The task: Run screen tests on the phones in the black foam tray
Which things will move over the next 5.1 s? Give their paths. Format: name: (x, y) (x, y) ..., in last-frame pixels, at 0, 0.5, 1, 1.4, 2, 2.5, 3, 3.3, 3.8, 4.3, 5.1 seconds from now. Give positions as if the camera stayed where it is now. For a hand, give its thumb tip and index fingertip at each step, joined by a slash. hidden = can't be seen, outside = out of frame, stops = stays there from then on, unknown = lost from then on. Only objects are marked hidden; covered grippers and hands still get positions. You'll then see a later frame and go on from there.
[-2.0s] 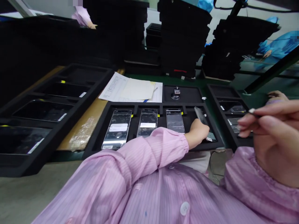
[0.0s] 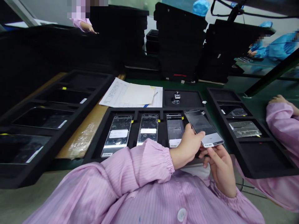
smartphone with white tab: (204, 128) (195, 127) stops
left hand: (203, 132)/(199, 127) (212, 137)/(209, 117) (147, 210)/(159, 216) (99, 162)/(110, 151) (82, 138)/(95, 152) (94, 136)/(98, 151) (100, 135)/(103, 149) (110, 139)/(114, 150) (112, 137)/(119, 144) (113, 136)/(121, 141) (134, 149)/(143, 141)
right hand: (207, 147)/(206, 144) (200, 154)/(202, 164) (169, 148)/(169, 151) (156, 148)/(150, 141) (172, 145)/(168, 144) (177, 142)/(173, 144) (186, 138)/(182, 134) stops

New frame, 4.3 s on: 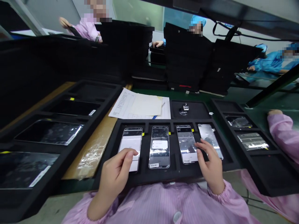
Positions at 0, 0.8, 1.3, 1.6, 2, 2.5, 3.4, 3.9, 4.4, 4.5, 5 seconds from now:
left hand: (131, 153)/(136, 157) (150, 166)/(158, 156) (148, 164)/(158, 151) (129, 159)/(140, 147) (117, 158)/(125, 147) (117, 161)/(126, 149) (130, 164)/(141, 150) (134, 160)/(145, 143) (136, 157)/(146, 141) (136, 157)/(146, 141) (150, 162)/(155, 150)
right hand: (199, 151)/(195, 146) (199, 152)/(196, 147) (194, 153)/(190, 148) (208, 150)/(204, 145) (221, 149)/(215, 144) (222, 151)/(218, 143) (211, 151)/(207, 143) (225, 148)/(222, 140) (223, 147)/(219, 140) stops

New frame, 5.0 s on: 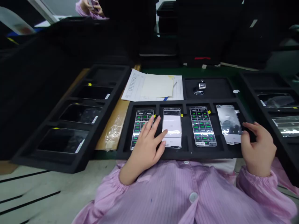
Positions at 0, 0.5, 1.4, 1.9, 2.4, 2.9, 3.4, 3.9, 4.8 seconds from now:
left hand: (161, 141)/(166, 131) (160, 141)/(166, 130) (173, 154)/(183, 144) (148, 145)/(159, 133) (133, 143)/(143, 131) (141, 162)/(150, 152) (143, 157)/(151, 146) (158, 146)/(165, 138) (156, 142)/(165, 134)
right hand: (246, 133)/(243, 125) (248, 133)/(244, 125) (249, 134)/(241, 129) (249, 138)/(242, 133) (222, 150)/(214, 146) (189, 158)/(179, 154) (202, 151)/(193, 147) unknown

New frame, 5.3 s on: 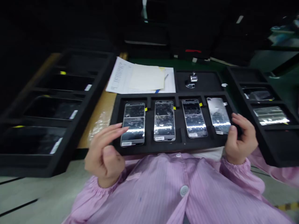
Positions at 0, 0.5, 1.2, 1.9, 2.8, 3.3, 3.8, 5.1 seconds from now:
smartphone with yellow tab: (134, 124) (134, 124) (134, 124) (134, 124) (131, 125) (146, 120) (143, 116) (129, 123)
left hand: (106, 142)/(122, 130) (107, 123)/(112, 118) (116, 123)/(119, 115) (123, 125)/(118, 113) (115, 114)/(132, 110) (132, 125)/(143, 107) (140, 123)/(134, 106) (131, 124)/(127, 108)
right hand: (231, 127)/(232, 118) (216, 122)/(218, 114) (217, 122)/(214, 118) (217, 123)/(214, 119) unknown

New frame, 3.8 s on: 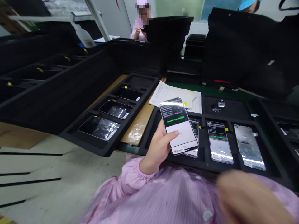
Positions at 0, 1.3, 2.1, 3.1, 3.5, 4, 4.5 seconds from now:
smartphone with yellow tab: (179, 126) (163, 129) (166, 131) stops
smartphone with yellow tab: (195, 136) (195, 136) (196, 129) (192, 134) stops
smartphone with yellow tab: (220, 142) (220, 142) (220, 142) (220, 142) (225, 136) (240, 125) (222, 139)
small metal plug: hidden hidden hidden (246, 149) (255, 157) hidden hidden
left hand: (180, 130)/(174, 117) (166, 130)/(164, 117) (201, 136)/(194, 122) (204, 146)/(205, 126) (227, 143)/(215, 124) (243, 134)/(232, 119) (222, 140)/(216, 123)
right hand: (195, 176)/(193, 176) (230, 146)/(227, 154) (213, 166)/(215, 165) (248, 152)/(246, 158) (262, 160)/(262, 168) (246, 153)/(237, 159) (291, 155)/(287, 162)

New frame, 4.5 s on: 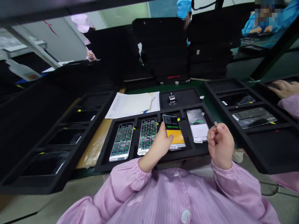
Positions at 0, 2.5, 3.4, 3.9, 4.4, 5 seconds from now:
left hand: (173, 132)/(168, 118) (91, 136)/(92, 125) (109, 130)/(110, 127) (135, 134)/(112, 122) (130, 135)/(110, 121) (131, 136)/(112, 121)

